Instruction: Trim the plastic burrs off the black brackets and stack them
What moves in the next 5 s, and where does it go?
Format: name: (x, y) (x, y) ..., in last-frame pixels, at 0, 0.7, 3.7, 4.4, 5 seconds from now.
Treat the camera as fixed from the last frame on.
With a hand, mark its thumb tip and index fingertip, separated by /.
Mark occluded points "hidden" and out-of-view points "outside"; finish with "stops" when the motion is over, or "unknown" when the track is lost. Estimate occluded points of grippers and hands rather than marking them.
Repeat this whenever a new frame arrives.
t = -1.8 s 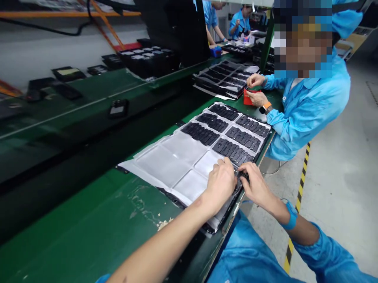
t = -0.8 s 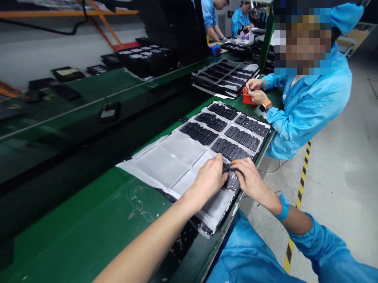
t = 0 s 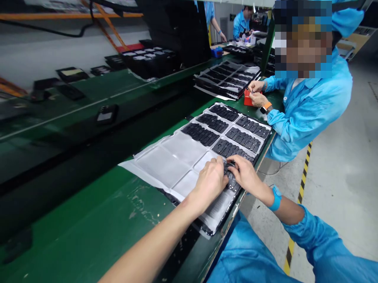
black plastic bracket: (226, 167) (219, 164) (57, 225) outside outside
pile of beige scraps: (163, 228) (163, 228) (163, 228) (179, 225) (176, 224)
left hand: (221, 176)/(223, 167) (218, 166)/(219, 158) (61, 220)/(59, 228) unknown
right hand: (230, 167)/(225, 163) (235, 173)/(227, 178) outside outside/(127, 249) (102, 272)/(92, 245)

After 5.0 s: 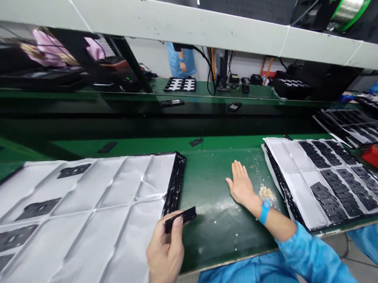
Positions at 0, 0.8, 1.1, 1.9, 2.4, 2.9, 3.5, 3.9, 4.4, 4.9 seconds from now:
black plastic bracket: (181, 219) (226, 189) (263, 178) (254, 192) (262, 195) (273, 210) (256, 193) (237, 188) (236, 191) (239, 195)
left hand: (179, 216)/(182, 214) (225, 188)/(228, 185) (257, 175)/(256, 167) (252, 191)/(251, 179) (257, 194)/(257, 181) (267, 207)/(268, 205) (258, 188)/(254, 195) (240, 190)/(242, 195) (239, 193)/(237, 209) (240, 198)/(236, 211)
right hand: (228, 179)/(230, 164) (250, 189)/(239, 181) (270, 185)/(265, 186) (275, 192)/(272, 186) (272, 192)/(269, 185) (290, 201)/(287, 193) (263, 194)/(259, 196) (245, 190)/(246, 194) (243, 183)/(239, 188) (246, 188)/(240, 195)

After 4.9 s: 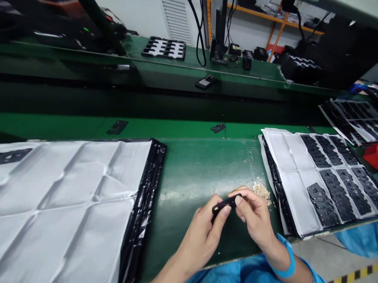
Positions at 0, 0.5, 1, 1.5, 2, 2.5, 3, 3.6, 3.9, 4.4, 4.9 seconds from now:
black plastic bracket: (227, 204) (229, 207) (229, 207) (232, 202) (234, 201) (247, 199) (261, 199) (266, 197) (266, 197) (282, 189) (253, 191)
left hand: (228, 206)/(221, 222) (230, 209)/(222, 225) (231, 209)/(223, 224) (223, 198)/(223, 214) (224, 196)/(224, 210) (241, 194)/(238, 207) (253, 199)/(249, 208) (258, 192)/(257, 203) (257, 191)/(256, 204) (255, 198)/(262, 199) (245, 192)/(244, 199)
right hand: (236, 196)/(227, 203) (237, 198)/(229, 206) (240, 205)/(230, 206) (241, 200)/(234, 207) (244, 201)/(235, 206) (257, 201)/(248, 204) (272, 201)/(263, 206) (276, 203)/(268, 202) (276, 202)/(268, 202) (292, 196)/(285, 198) (271, 198)/(259, 190)

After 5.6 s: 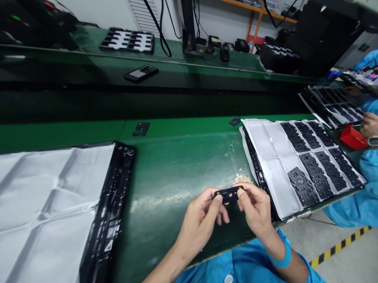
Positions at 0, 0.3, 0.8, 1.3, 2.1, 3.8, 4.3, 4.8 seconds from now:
black plastic bracket: (229, 195) (229, 197) (227, 197) (224, 200) (218, 206) (170, 157) stops
black plastic bracket: outside outside outside outside outside outside (57, 133) (114, 132)
left hand: (225, 194)/(227, 201) (226, 196)/(229, 206) (224, 197)/(226, 206) (217, 198)/(222, 207) (207, 198)/(214, 214) (162, 135)/(158, 130) (54, 120)/(40, 117) (136, 139)/(134, 142)
right hand: (240, 189)/(231, 191) (239, 189)/(231, 194) (235, 188)/(231, 192) (233, 194)/(227, 195) (226, 203)/(216, 203) (205, 207)/(202, 214) unknown

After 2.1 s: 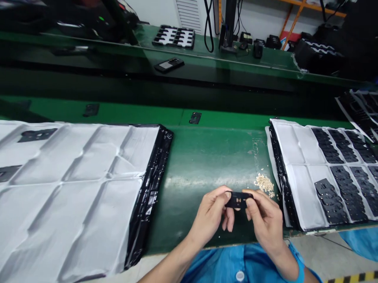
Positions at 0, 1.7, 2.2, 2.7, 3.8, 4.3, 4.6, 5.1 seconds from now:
black plastic bracket: (239, 200) (198, 146) stops
black plastic bracket: (91, 109) (91, 109) (128, 113) (164, 117) (231, 200) (239, 196) (246, 191) (252, 190)
left hand: (231, 190)/(235, 206) (193, 124)/(190, 120) (117, 102)/(108, 98) (175, 125)/(173, 127) (232, 202)/(225, 216) (238, 199)/(231, 212) (244, 195)/(236, 205) (247, 194)/(242, 202)
right hand: (248, 199)/(239, 196) (226, 198)/(221, 204) unknown

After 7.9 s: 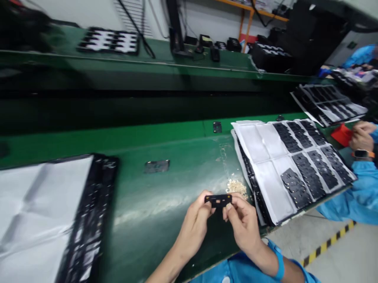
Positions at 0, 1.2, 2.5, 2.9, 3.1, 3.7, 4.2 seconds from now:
black plastic bracket: (218, 201) (220, 196) (220, 204) (218, 206) (217, 205) (216, 208) (215, 211)
left hand: (213, 201)/(214, 211) (211, 197)/(214, 202) (214, 204)/(215, 209) (212, 207)/(213, 214) (213, 207)/(214, 215) (207, 206)/(210, 218) (206, 206)/(209, 219)
right hand: (229, 203)/(227, 220) (228, 199)/(221, 205) (231, 199)/(222, 199) (228, 200)/(220, 202) (228, 199)/(221, 203) (225, 201)/(220, 204) (225, 205)/(218, 207)

